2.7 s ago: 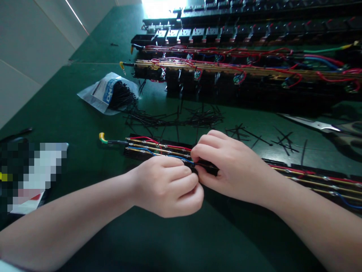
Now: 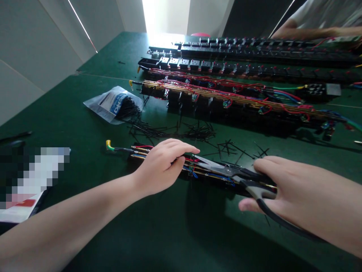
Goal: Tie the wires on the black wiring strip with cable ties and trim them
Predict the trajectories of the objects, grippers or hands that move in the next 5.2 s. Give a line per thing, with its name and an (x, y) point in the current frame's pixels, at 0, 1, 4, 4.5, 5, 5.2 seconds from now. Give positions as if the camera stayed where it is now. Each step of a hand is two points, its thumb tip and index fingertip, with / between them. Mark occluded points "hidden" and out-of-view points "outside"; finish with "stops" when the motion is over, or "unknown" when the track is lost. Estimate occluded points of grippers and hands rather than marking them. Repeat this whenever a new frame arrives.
large scissors with black and grey handles: (240, 177) (223, 170) hidden hidden (246, 206) (240, 210)
left hand: (182, 154)/(198, 152) (181, 154)/(199, 155) (191, 191)/(180, 195) (189, 191)/(179, 196) (186, 188)/(178, 191) (185, 188)/(176, 190)
right hand: (232, 197)/(258, 186) (208, 186)/(234, 176) unknown

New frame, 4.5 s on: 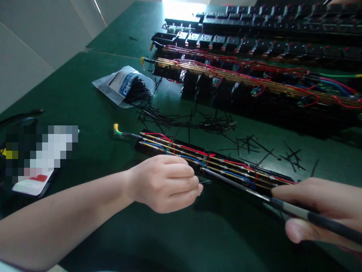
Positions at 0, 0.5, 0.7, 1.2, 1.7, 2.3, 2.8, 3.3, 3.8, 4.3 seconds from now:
large scissors with black and grey handles: hidden (267, 213) (258, 215) (258, 214) (256, 229) (242, 155) (223, 160) (216, 160) (209, 158) (207, 158)
left hand: (202, 189)/(190, 192) (199, 185)/(189, 186) (198, 184)/(186, 184) (199, 181)/(194, 184) (176, 117)/(178, 119) (183, 119)/(189, 113) (188, 120)/(184, 127) (186, 126)/(180, 130) stops

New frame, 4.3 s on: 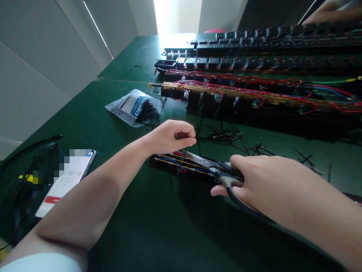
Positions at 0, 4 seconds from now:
large scissors with black and grey handles: (219, 171) (227, 202)
left hand: (195, 140)/(188, 145) (187, 178)/(159, 177)
right hand: (216, 185)/(238, 183) (209, 211)/(235, 220)

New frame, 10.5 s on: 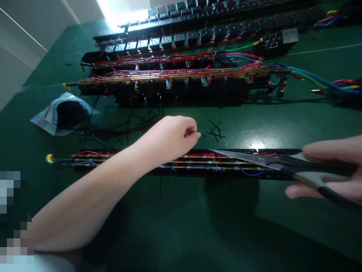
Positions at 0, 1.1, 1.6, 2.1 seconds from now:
left hand: (197, 132)/(191, 139) (224, 186)/(220, 184) (228, 190)/(226, 197) (228, 190)/(226, 197)

